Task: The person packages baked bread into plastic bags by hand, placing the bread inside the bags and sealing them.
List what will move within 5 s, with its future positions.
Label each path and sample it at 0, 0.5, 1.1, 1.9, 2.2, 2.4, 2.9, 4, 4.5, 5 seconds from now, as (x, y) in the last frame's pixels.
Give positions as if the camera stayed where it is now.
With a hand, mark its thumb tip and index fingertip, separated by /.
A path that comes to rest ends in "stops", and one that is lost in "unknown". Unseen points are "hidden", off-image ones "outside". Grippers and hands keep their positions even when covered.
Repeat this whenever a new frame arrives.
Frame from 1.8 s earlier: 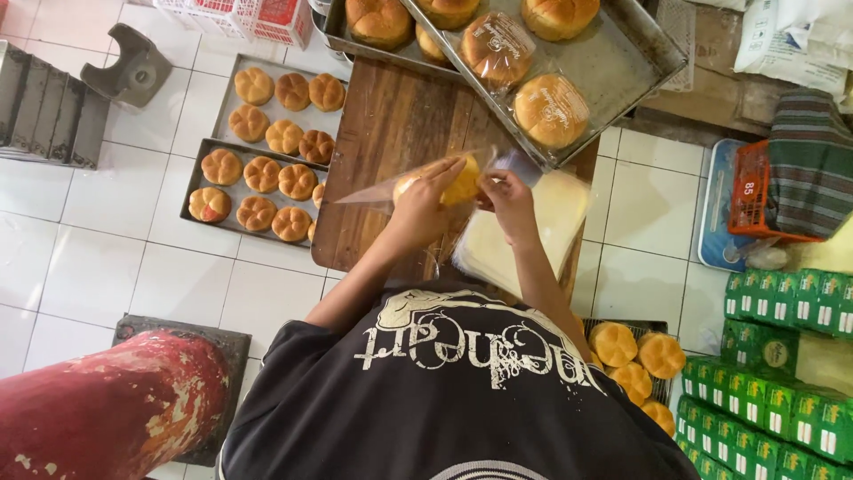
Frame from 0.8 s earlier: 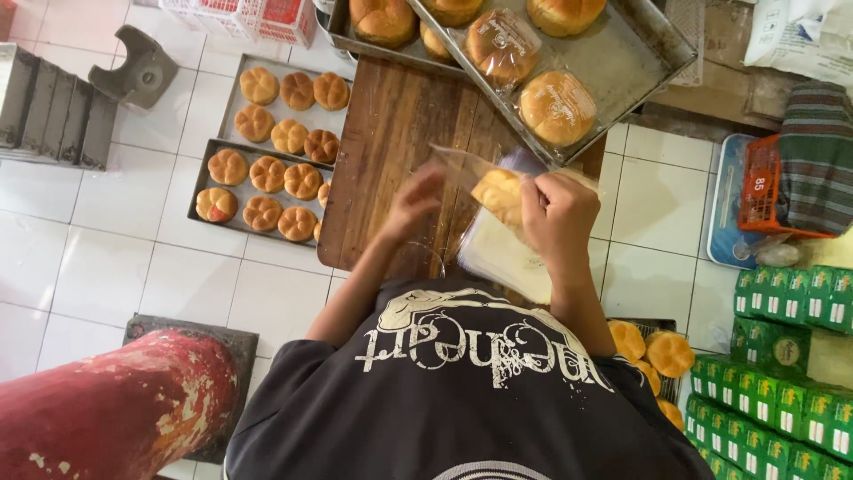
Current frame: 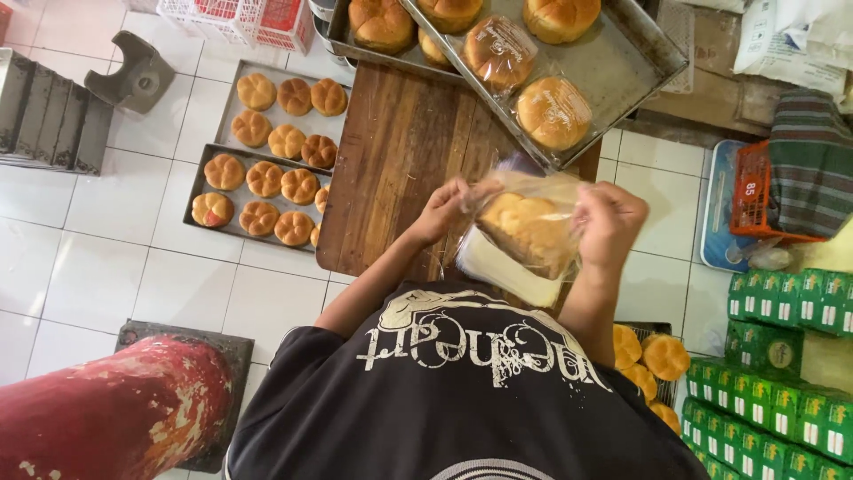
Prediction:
golden bun in a clear plastic bag: (526, 224) (474, 221) (480, 231) (464, 212) (467, 215) (460, 215) (446, 216) (441, 216) (448, 232) (442, 232)
left hand: (470, 194)/(476, 199) (483, 189)/(495, 171) (475, 214)/(497, 176) (441, 180)/(452, 159) (428, 179)/(444, 157) (424, 177)/(438, 156) (414, 174)/(427, 150) (408, 176)/(425, 159) (413, 190)/(419, 169) (402, 196)/(407, 183)
right hand: (585, 189)/(582, 215) (573, 173)/(580, 162) (502, 176)/(502, 168) (726, 184)/(732, 184) (507, 229)/(538, 227) (510, 211)/(525, 203) (508, 200)/(522, 177) (529, 216)/(528, 219) (500, 202)/(526, 162) (475, 200)/(475, 175)

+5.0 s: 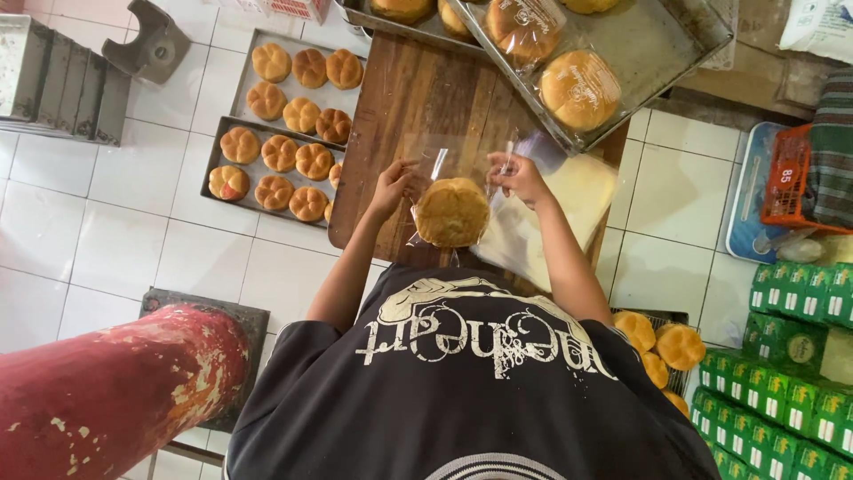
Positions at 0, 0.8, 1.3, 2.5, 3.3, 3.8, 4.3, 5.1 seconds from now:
golden bun in a clear plastic bag: (452, 212) (451, 208) (453, 206) (651, 46) (656, 39) (675, 52) stops
left hand: (413, 174)/(419, 160) (403, 182)/(407, 191) (415, 188)/(421, 187) (619, 26)/(612, 34) (596, 51)/(581, 54) (577, 135)/(579, 124) (507, 229)/(511, 209) (520, 203)/(520, 206)
right hand: (488, 180)/(489, 154) (495, 189)/(488, 201) (491, 190)/(494, 172) (635, 108)/(629, 99) (641, 102)/(640, 99) (677, 206)/(648, 188) (595, 284)/(593, 289) (565, 205)/(585, 207)

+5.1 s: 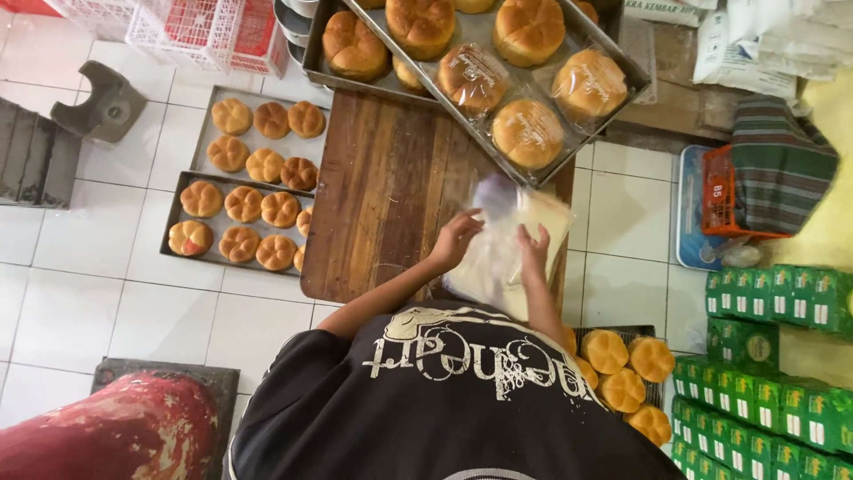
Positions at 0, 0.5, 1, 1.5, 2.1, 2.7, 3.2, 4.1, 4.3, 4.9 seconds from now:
golden flower-shaped bun: (529, 29) (529, 29) (529, 29) (529, 29) (529, 29) (529, 29) (530, 51) (540, 20) (564, 62) (582, 129)
clear printed plastic bag: (498, 247) (501, 243) (494, 238) (482, 225) (467, 230) (379, 194) (361, 190) (379, 190) (383, 182) (402, 235)
left hand: (479, 227)/(479, 229) (403, 204)/(402, 204) (405, 212)/(365, 172) (430, 216)/(421, 167) (441, 205)/(442, 184) (407, 218)/(405, 183) (403, 213)/(396, 216) (410, 200)/(402, 206) (411, 197)/(411, 199) (426, 221)/(421, 213)
right hand: (521, 225)/(540, 225) (523, 240)/(539, 228) (521, 240)/(521, 227) (534, 193)/(533, 181) (517, 193)/(515, 190) (536, 68)/(546, 58) (547, 24)/(566, 47) (545, 16)/(537, 12) (550, 37)/(546, 20) (550, 167)/(553, 101)

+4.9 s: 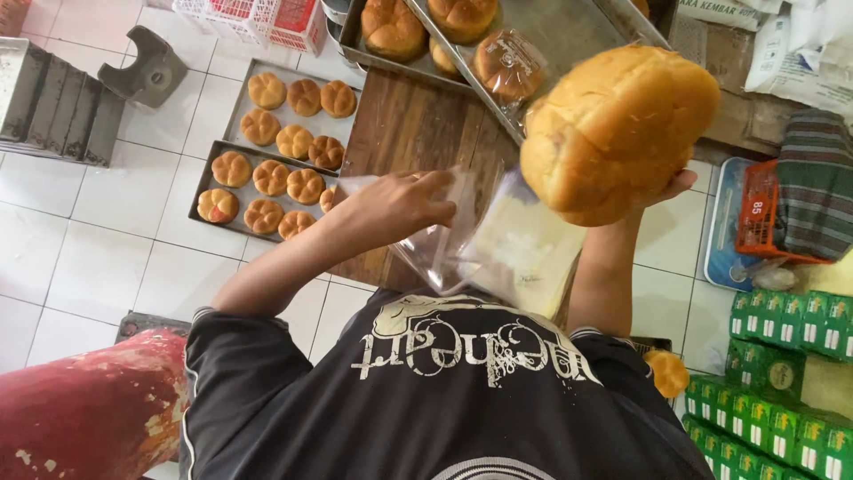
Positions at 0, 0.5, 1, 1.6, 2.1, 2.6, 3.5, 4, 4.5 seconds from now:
golden flower-shaped bun: (618, 133) (547, 187) (504, 275) (492, 264) (482, 254) (472, 267) (467, 189) (482, 236) (467, 276)
clear printed plastic bag: (420, 229) (436, 254) (401, 249) (411, 190) (416, 217) (464, 247) (464, 176) (496, 205) (471, 249)
left hand: (446, 218)/(441, 209) (454, 264)/(449, 255) (451, 281)/(448, 282) (481, 246)/(476, 246) (490, 236)/(482, 233) (498, 247)/(496, 245) (561, 213)/(550, 210) (438, 183)/(436, 143) (432, 212)/(444, 220)
right hand: (580, 171)/(591, 101) (580, 242)/(594, 139) (527, 294)/(497, 229) (511, 293)/(511, 218) (499, 278)/(510, 227) (489, 261)/(480, 248) (436, 233)/(511, 190) (519, 225)/(551, 174) (519, 217)/(504, 198)

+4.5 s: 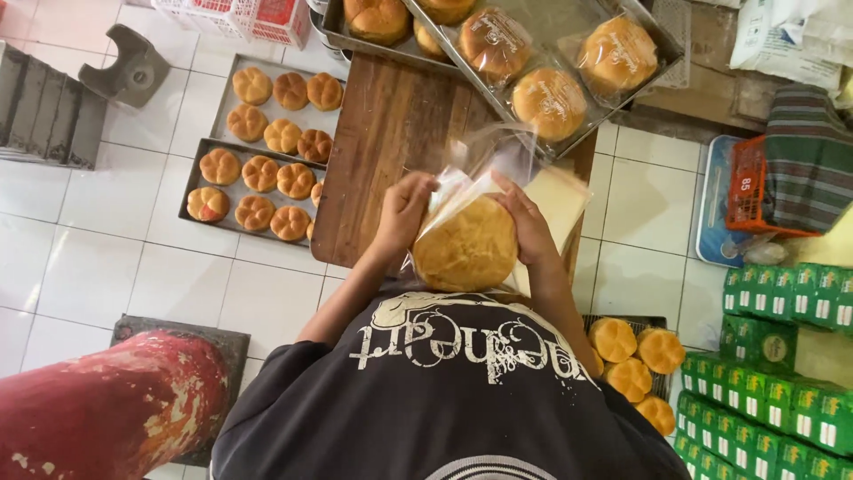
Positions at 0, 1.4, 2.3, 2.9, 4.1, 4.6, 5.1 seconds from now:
golden flower-shaped bun: (465, 244) (484, 252) (447, 219) (437, 210) (443, 219) stops
clear printed plastic bag: (469, 224) (496, 237) (456, 215) (445, 203) (442, 210) stops
left hand: (430, 185)/(442, 193) (471, 229)/(500, 195) (419, 198)/(426, 178) (412, 176)/(423, 160) (412, 177)/(417, 165) (401, 184)/(404, 189) (411, 183)/(411, 178)
right hand: (515, 192)/(500, 177) (525, 217)/(528, 202) (801, 212)/(792, 222) (483, 214)/(501, 199) (487, 197)/(480, 179) (493, 205)/(480, 205) (481, 205)/(480, 203)

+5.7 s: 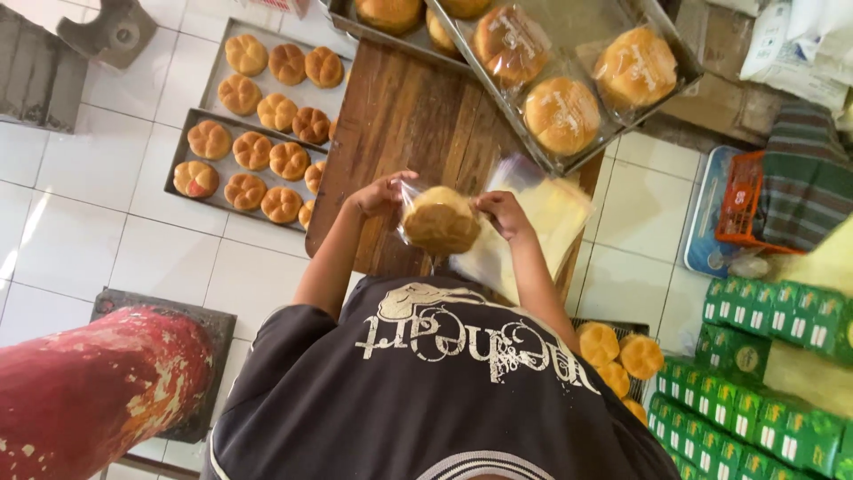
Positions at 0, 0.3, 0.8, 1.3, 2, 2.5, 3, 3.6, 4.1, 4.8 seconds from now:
golden flower-shaped bun: (441, 221) (535, 185) outside (579, 13) stops
clear printed plastic bag: (439, 219) (532, 185) outside (579, 13) stops
left hand: (408, 197)/(416, 169) (384, 185)/(375, 163) (376, 181)/(373, 170) (375, 184)/(372, 171) (369, 178)/(368, 169) (370, 183)/(370, 176) (443, 194)/(448, 186) (489, 218)/(498, 205) (512, 208)/(494, 196) (514, 193)/(517, 176)
right hand: (473, 201)/(476, 200) (550, 177)/(558, 174) outside (578, 68)/(581, 66) (646, 152)/(658, 150) (640, 122)/(640, 123) (572, 312)/(584, 300) (575, 237)/(579, 231) (527, 228)/(556, 212) (521, 239)/(567, 209)

